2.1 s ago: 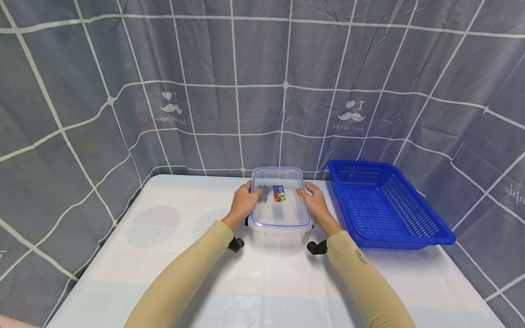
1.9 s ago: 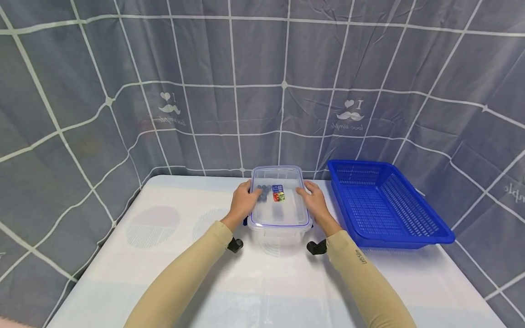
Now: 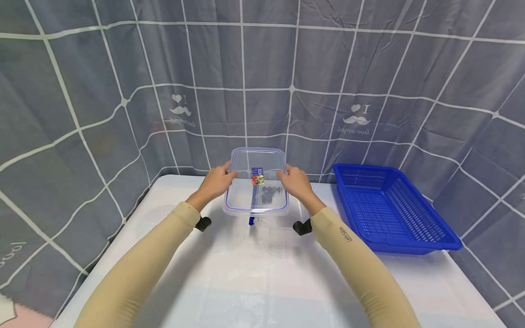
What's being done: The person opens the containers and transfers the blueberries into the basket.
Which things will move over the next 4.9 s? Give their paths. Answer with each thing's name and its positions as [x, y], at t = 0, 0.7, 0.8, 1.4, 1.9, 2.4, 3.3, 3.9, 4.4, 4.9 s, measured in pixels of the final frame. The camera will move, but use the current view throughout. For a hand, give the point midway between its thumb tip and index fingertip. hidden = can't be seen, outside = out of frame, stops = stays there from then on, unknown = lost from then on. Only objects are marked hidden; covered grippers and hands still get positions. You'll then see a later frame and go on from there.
clear plastic lid with blue trim: [258, 179] [228, 184] [224, 185] [208, 193] [208, 203] [206, 210] stops
left hand: [230, 165] [203, 178] [199, 180] [184, 190] [184, 198] [185, 202] [204, 186] [236, 178] [254, 181] [258, 186]
right hand: [279, 166] [250, 180] [245, 181] [229, 189] [226, 200] [226, 205] [226, 194] [243, 176] [263, 173] [271, 183]

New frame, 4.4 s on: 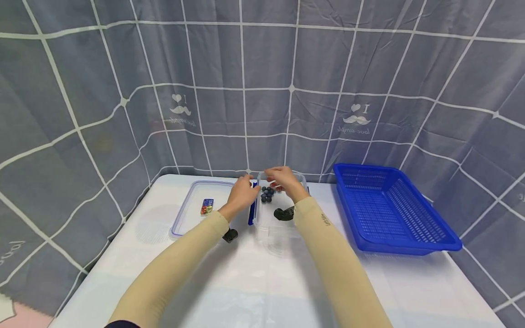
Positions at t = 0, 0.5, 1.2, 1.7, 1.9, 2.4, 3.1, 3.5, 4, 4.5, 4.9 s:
right hand: [263, 172] [271, 182] [268, 194] [268, 197] [268, 198] [267, 199] [266, 201] [266, 202] [267, 201] [266, 198] [267, 190]

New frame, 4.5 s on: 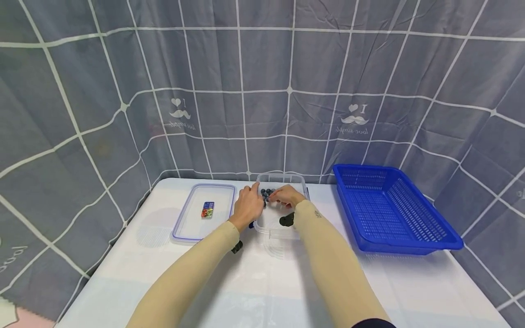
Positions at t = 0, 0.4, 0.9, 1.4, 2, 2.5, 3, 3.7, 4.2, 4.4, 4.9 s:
blueberry: [270, 200] [269, 193] [271, 182] [278, 173] [302, 162] [334, 160] [354, 172] [368, 190] [371, 197] [370, 200] [362, 195]
right hand: [266, 199] [267, 191] [269, 182] [276, 172] [301, 162] [333, 160] [353, 173] [373, 192] [377, 198] [376, 198] [368, 189]

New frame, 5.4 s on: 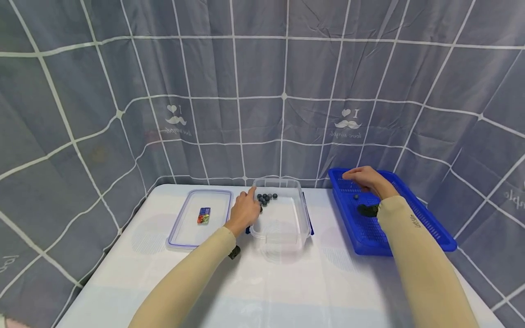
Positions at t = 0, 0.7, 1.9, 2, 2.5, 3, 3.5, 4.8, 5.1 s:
right hand: [342, 176] [312, 171] [267, 182] [264, 184] [261, 195] [260, 202] [258, 206] [257, 210] [257, 210]

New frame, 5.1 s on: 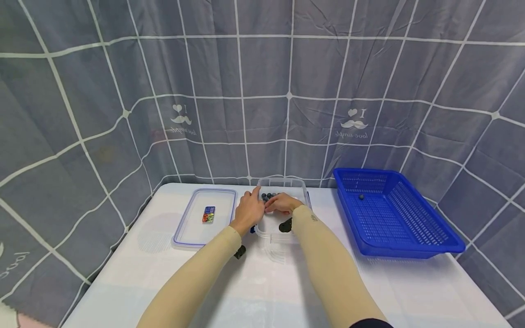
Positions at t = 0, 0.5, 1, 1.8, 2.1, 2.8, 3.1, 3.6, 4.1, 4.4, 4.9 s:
blueberry: [266, 210] [266, 206] [270, 191] [286, 174] [300, 170] [335, 172] [347, 177] [357, 190] [361, 197] [358, 210] hidden
right hand: [262, 210] [264, 207] [267, 191] [285, 174] [298, 170] [334, 173] [347, 177] [357, 189] [360, 199] [359, 195] [340, 179]

